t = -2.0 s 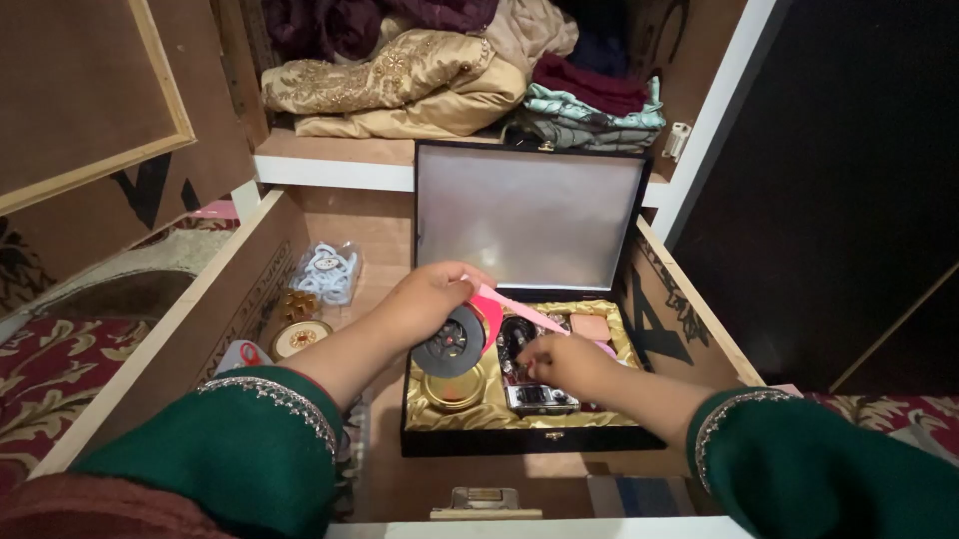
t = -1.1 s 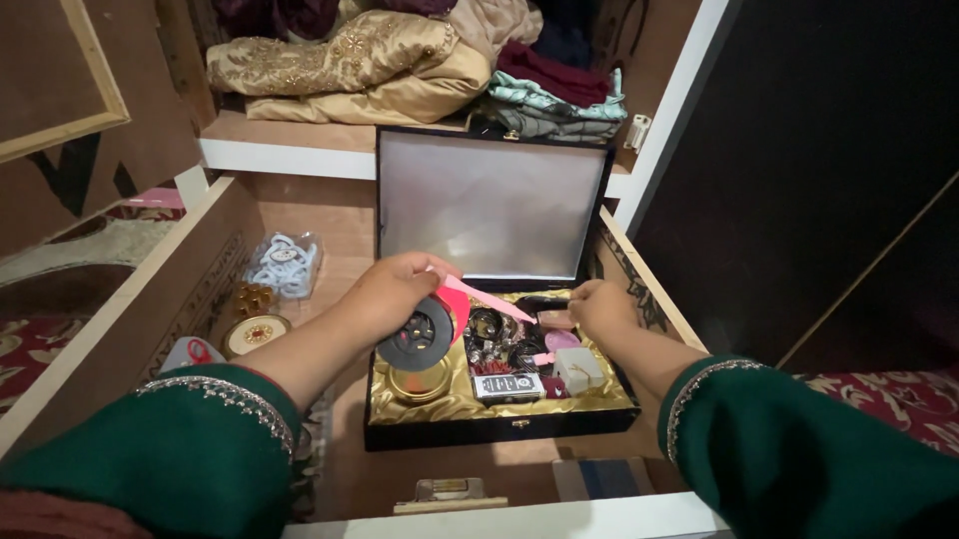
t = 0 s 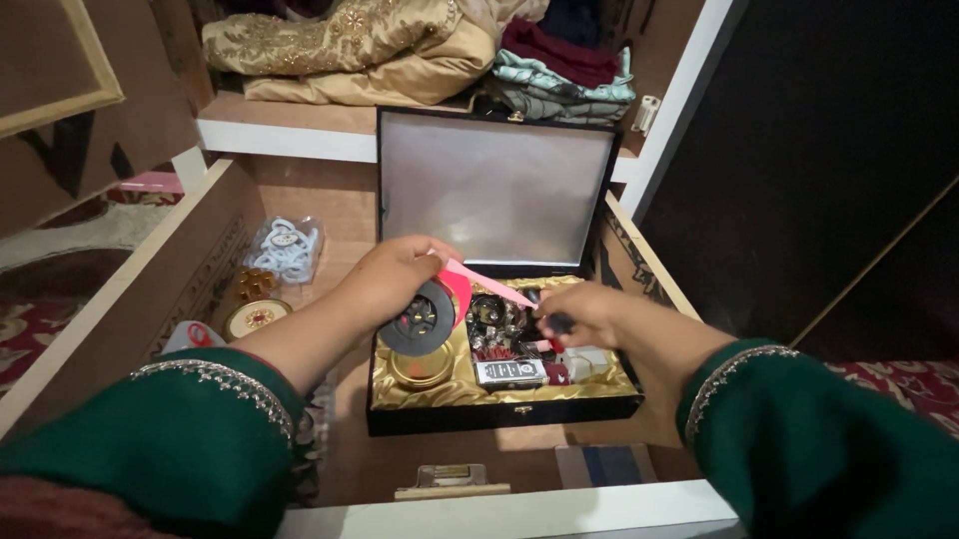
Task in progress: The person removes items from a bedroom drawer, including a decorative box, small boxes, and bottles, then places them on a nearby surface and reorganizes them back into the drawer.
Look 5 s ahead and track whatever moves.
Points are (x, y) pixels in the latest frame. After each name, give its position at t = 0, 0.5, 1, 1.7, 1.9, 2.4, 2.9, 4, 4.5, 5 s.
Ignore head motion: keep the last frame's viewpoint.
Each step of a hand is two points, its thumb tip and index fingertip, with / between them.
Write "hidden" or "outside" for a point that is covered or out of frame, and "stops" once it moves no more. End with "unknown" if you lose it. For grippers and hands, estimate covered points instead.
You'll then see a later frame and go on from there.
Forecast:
pink ribbon spool with black ends: (426, 311) (426, 318) (419, 315) (416, 317) (415, 315) (360, 231) (362, 237) (356, 233) (356, 235) (300, 180)
black floral embroidered box: (501, 346) (501, 346) (501, 346) (501, 346) (501, 346) (501, 346) (492, 324) (473, 283) (479, 287) (475, 314)
thin light pink cosmetic stick: (491, 284) (488, 289) (474, 289) (501, 328) (497, 334) (475, 308) (475, 308) (475, 308) (475, 308) hidden
slim black cosmetic tube: (554, 320) (531, 302) (531, 302) (531, 302) (531, 302) (531, 302) (531, 302) (531, 302) (531, 302) hidden
left hand: (443, 263)/(465, 263) (444, 269)/(467, 266) (442, 271)/(446, 267) (429, 273)/(445, 274) (427, 270)/(444, 270) (330, 192)/(349, 174) (345, 201)/(365, 184) (328, 195)/(347, 175) (336, 195)/(352, 179) (259, 141)/(274, 122)
right hand: (540, 311)/(544, 310) (501, 331)/(496, 324) (508, 308)/(497, 316) (522, 353)/(522, 364) (517, 352)/(518, 368) (551, 172)/(553, 166) (542, 166)/(544, 117) (506, 126)/(504, 59) (494, 130)/(498, 102) (503, 287)/(493, 247)

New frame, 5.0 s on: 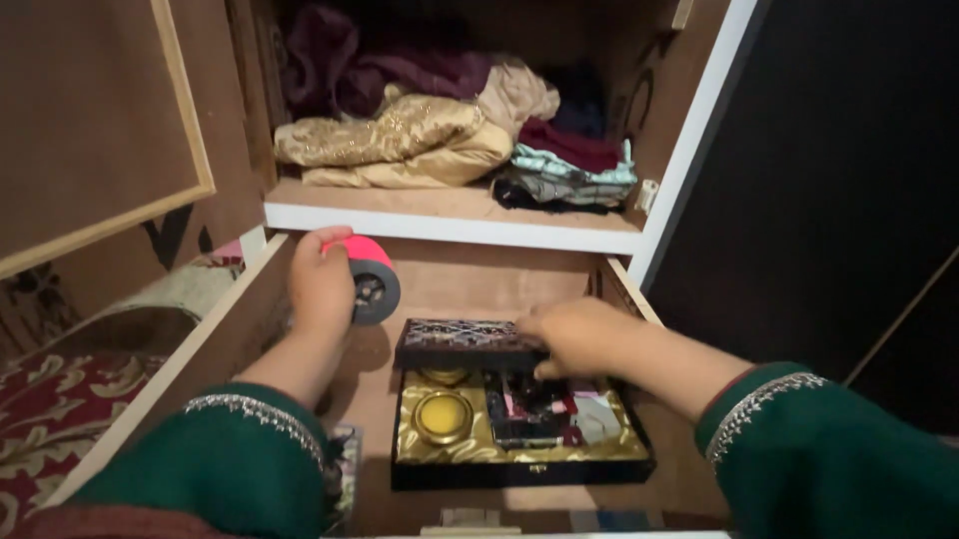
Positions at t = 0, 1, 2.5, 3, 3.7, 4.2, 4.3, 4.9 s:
pink ribbon spool with black ends: (367, 280) (429, 402) (386, 452) (387, 453) (387, 453) (387, 453) (391, 455) (402, 398)
left hand: (338, 250)/(351, 235) (434, 354)/(451, 358) (405, 404)/(399, 406) (408, 400)/(399, 401) (406, 405)/(398, 405) (407, 406)/(397, 404) (409, 407)/(402, 406) (417, 357)/(424, 358)
right hand: (540, 374)/(530, 337) (560, 485)/(535, 429) (566, 473)/(551, 444) (557, 478)/(539, 432) (554, 479)/(543, 431) (557, 459)/(560, 434) (556, 449)/(567, 432) (508, 446)/(482, 414)

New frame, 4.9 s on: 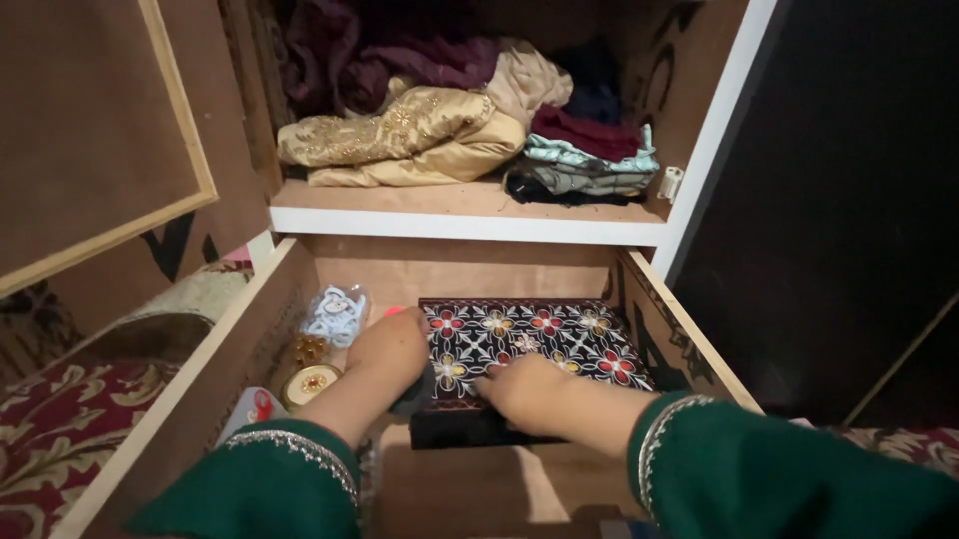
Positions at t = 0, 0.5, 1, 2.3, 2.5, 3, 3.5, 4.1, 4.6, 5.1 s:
pink ribbon spool with black ends: (405, 374) (415, 387) (428, 389) (450, 284) (461, 284) (446, 291) (442, 292) (510, 264) (466, 310) (443, 348)
black floral embroidered box: (527, 364) (522, 326) (524, 329) (521, 339) stops
left hand: (417, 332)/(425, 333) (417, 338)/(431, 338) (424, 342)/(439, 343) (405, 296)/(427, 285) (447, 337)/(448, 303) (454, 315)/(443, 319) (443, 303)/(438, 312) (453, 312)/(447, 321) (439, 297)/(469, 290) (412, 303)/(448, 288)
right hand: (513, 418)/(486, 387) (517, 382)/(511, 356) (494, 349)/(504, 348) (454, 296)/(465, 282) (467, 286)/(473, 294) (460, 289)/(456, 278) (447, 309)/(453, 281) (518, 262)/(539, 259) (483, 305)/(495, 290) (452, 336)/(450, 329)

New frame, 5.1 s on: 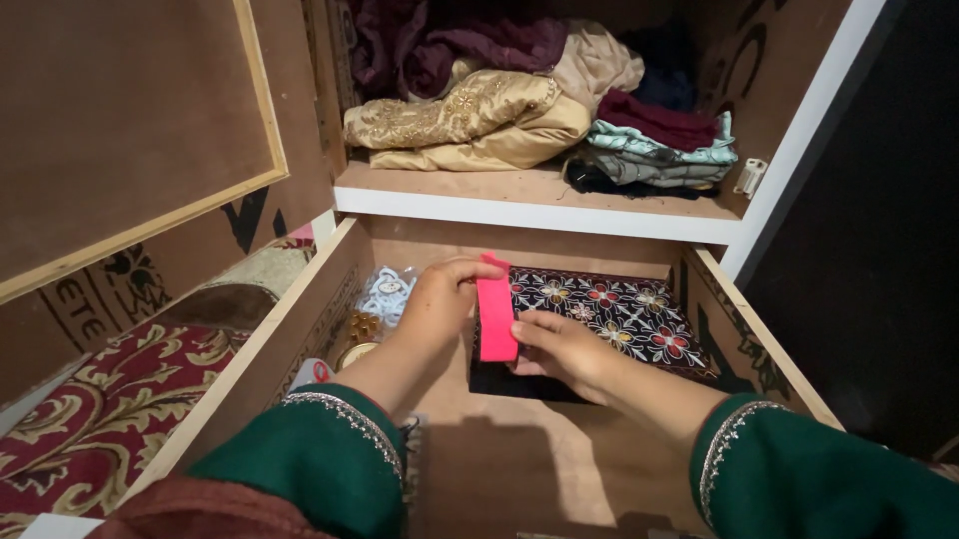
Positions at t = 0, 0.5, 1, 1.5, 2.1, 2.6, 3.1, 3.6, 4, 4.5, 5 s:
pink ribbon spool with black ends: (499, 338) (490, 322) (521, 281) (518, 287) (513, 285) (509, 284) (492, 298) (438, 264) (448, 285) (433, 293) (439, 288)
left hand: (472, 291)/(509, 278) (465, 292)/(479, 288) (496, 320)/(504, 314) (486, 309)/(488, 306) (489, 310)/(499, 314) (486, 306)/(494, 304) (512, 311)/(487, 313) (434, 280)/(414, 257) (439, 268)/(449, 273) (431, 290)/(429, 280) (442, 285)/(431, 279)
right hand: (509, 326)/(506, 320) (520, 310)/(497, 301) (547, 272)/(534, 267) (547, 276)/(535, 276) (543, 273)/(536, 277) (515, 299)/(529, 274) (487, 341)/(504, 301) (489, 320)/(490, 299) (493, 296)/(493, 284) (501, 300)/(498, 294) (505, 324)/(505, 312)

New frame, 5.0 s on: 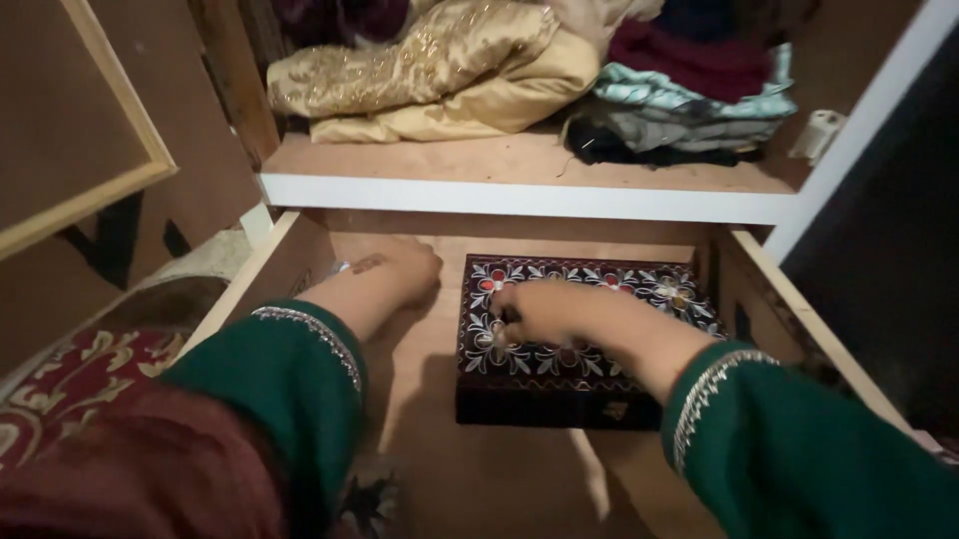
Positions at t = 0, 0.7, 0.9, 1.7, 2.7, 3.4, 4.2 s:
left hand: (425, 285)/(412, 278) (706, 363)/(728, 310) (864, 413)/(889, 354) outside/(955, 471) outside/(954, 513) outside/(956, 530) outside/(925, 517)
right hand: (501, 348)/(500, 327) (880, 344)/(829, 296) outside/(942, 333) outside outside outside outside

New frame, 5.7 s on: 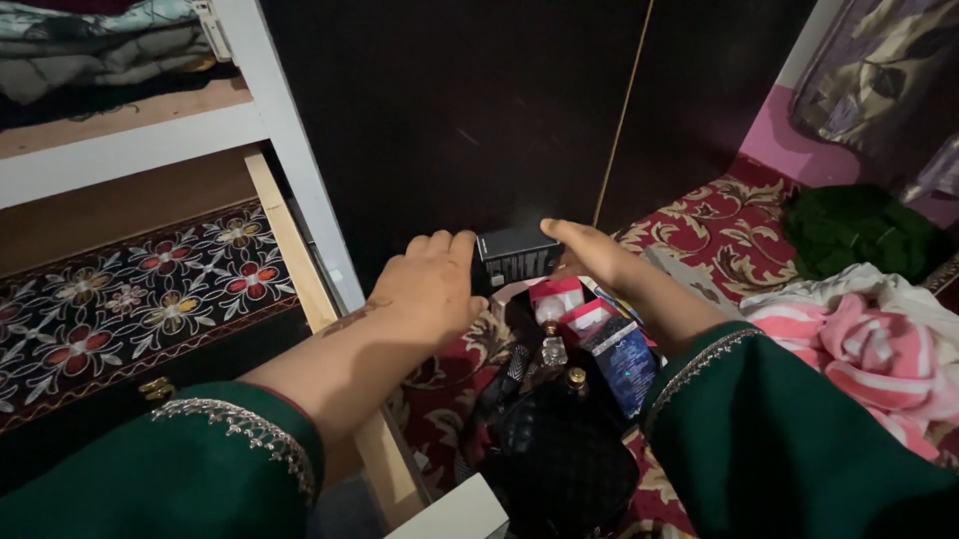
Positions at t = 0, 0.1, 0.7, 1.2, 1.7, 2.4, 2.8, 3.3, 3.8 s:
black floral embroidered box: (142, 310) (142, 310) (142, 310) (142, 310) (142, 310) (142, 310) (142, 310) outside outside
small black MARS box: (518, 255) (521, 257) (502, 275) (509, 263) (445, 214) outside outside outside outside
left hand: (479, 302)/(462, 237) (479, 307)/(460, 242) (472, 309)/(458, 253) (488, 274)/(464, 249) (431, 199)/(411, 217) outside/(39, 292) outside outside outside
right hand: (548, 223)/(546, 234) (547, 224)/(544, 234) (518, 254)/(518, 254) (528, 239)/(516, 237) (486, 166)/(453, 175) (99, 338)/(103, 240) outside outside/(8, 328) outside/(50, 358)

